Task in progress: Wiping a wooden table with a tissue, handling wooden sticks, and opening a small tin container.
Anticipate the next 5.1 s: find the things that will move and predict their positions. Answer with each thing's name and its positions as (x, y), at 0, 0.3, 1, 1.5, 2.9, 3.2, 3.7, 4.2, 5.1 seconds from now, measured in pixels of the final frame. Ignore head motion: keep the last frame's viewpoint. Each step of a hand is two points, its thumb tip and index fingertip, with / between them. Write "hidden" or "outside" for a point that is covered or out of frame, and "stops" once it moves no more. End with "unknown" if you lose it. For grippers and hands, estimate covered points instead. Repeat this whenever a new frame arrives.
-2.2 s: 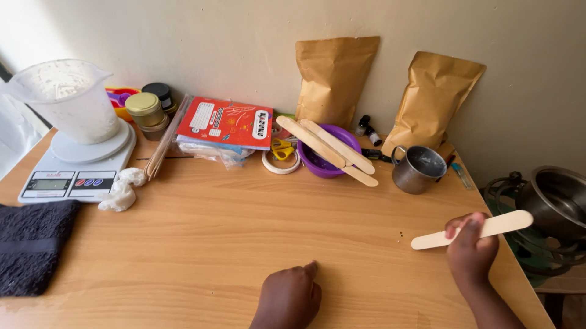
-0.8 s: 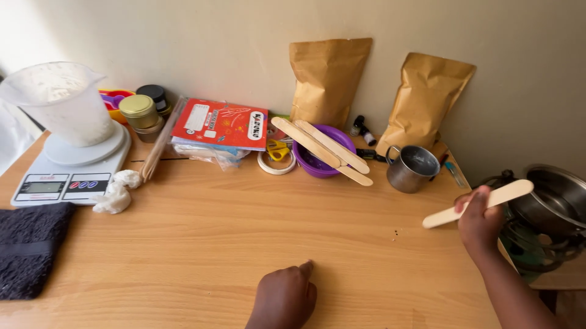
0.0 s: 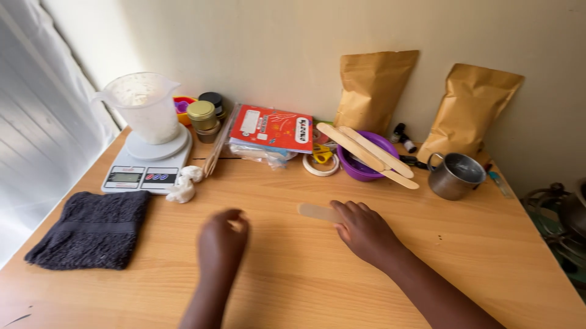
wide wooden craft stick: (331, 216) (288, 211) (298, 211) stops
crumpled white tissue: (180, 191) (184, 190) (372, 254) (500, 217) (470, 230) (460, 226) (365, 193) (454, 252) (196, 192)
left hand: (241, 220)/(242, 215) (185, 196)/(179, 182) (371, 261)/(366, 268) (339, 241)/(343, 249) (337, 246)/(343, 250) (339, 246)/(347, 250) (345, 249)/(344, 257) (326, 239)/(328, 236) (205, 195)/(161, 166)
right hand: (337, 227)/(331, 206) (293, 220)/(288, 197) (373, 258)/(372, 248) (509, 224)/(502, 214) (473, 225)/(473, 224) (440, 232)/(459, 227) (372, 193)/(363, 186) (468, 257)/(453, 250) (311, 221)/(310, 210)

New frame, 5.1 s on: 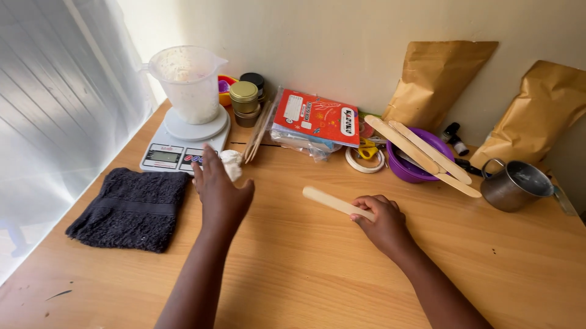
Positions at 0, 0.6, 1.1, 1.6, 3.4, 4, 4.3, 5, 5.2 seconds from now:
wide wooden craft stick: (344, 207) (337, 197) (312, 172) (307, 168) stops
small gold tin with white wax: hidden hidden hidden hidden outside (425, 285) (439, 301) (427, 279) (420, 275)
round gold tin lid: hidden hidden hidden hidden outside (438, 282) (464, 302) (458, 253) (469, 259)
left hand: (249, 181)/(205, 147) (341, 197)/(335, 196) (315, 181)/(313, 179) (367, 202)/(367, 191) (434, 281)/(449, 279) (437, 319)/(430, 278) outside/(440, 305) (436, 299)/(427, 252) (435, 294)/(417, 251)
right hand: (355, 217)/(354, 206) (367, 217)/(361, 201) (346, 183)/(342, 178) (425, 191)/(424, 171) outside (414, 301)/(423, 256) (454, 323)/(436, 274) (475, 240)/(470, 245) (477, 250)/(480, 234)

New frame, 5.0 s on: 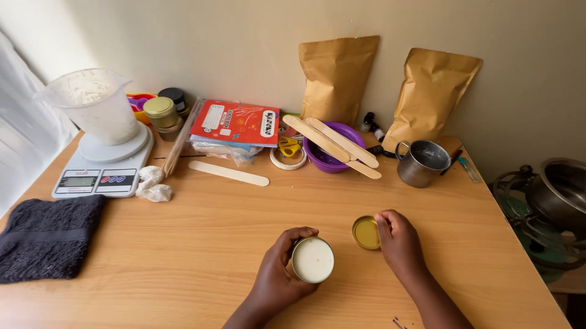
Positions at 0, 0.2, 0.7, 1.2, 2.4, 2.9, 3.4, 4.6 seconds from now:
small gold tin with white wax: (312, 260) (309, 258) (306, 250) (308, 253) (305, 251) (309, 254) (302, 249) (315, 247)
left hand: (321, 278)/(312, 235) (322, 273)/(307, 235) (318, 267)/(301, 230) (319, 270)/(304, 233) (318, 268)/(300, 231) (322, 274)/(306, 234) (312, 266)/(297, 229) (317, 271)/(300, 231)
right hand: (379, 218)/(378, 224) (375, 227)/(377, 212) (333, 283)/(315, 252) (332, 274)/(320, 243) (320, 278)/(315, 252) (316, 280)/(314, 241) (348, 256)/(391, 239) (309, 269)/(323, 224)

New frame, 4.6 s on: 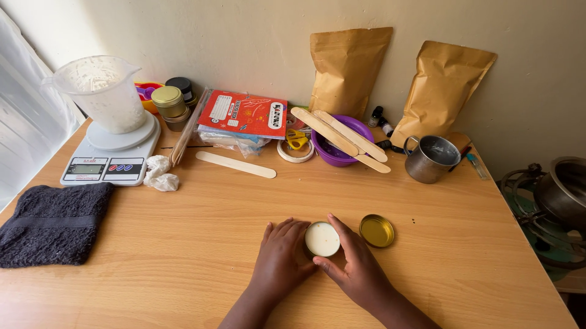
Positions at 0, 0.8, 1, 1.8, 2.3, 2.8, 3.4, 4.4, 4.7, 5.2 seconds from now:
small gold tin with white wax: (322, 239) (317, 228) (317, 227) (316, 228) (319, 230) (320, 233) (315, 238) (318, 237) (325, 243) (323, 244)
left hand: (323, 264)/(307, 223) (309, 250)/(301, 222) (309, 250)/(301, 223) (309, 250)/(300, 223) (319, 251)/(300, 224) (327, 260)/(306, 215) (316, 251)/(309, 219) (318, 253)/(310, 217) (331, 273)/(312, 227) (279, 220)/(285, 219)
right hand: (316, 261)/(331, 216) (324, 256)/(332, 212) (324, 255)/(331, 213) (326, 252)/(334, 212) (368, 230)/(377, 204) (354, 233)/(371, 206) (335, 248)/(333, 221) (338, 248)/(338, 224) (352, 237)/(346, 220) (390, 232)/(372, 243)

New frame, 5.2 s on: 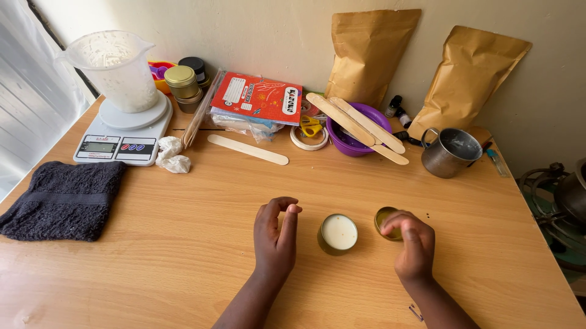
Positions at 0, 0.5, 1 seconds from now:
round gold tin lid: (390, 223) (374, 229) hidden
left hand: (294, 207)/(299, 206) (341, 255)/(328, 210) (339, 257)/(330, 211)
right hand: (408, 225)/(387, 235) (360, 241)/(378, 200) (332, 257)/(352, 204)

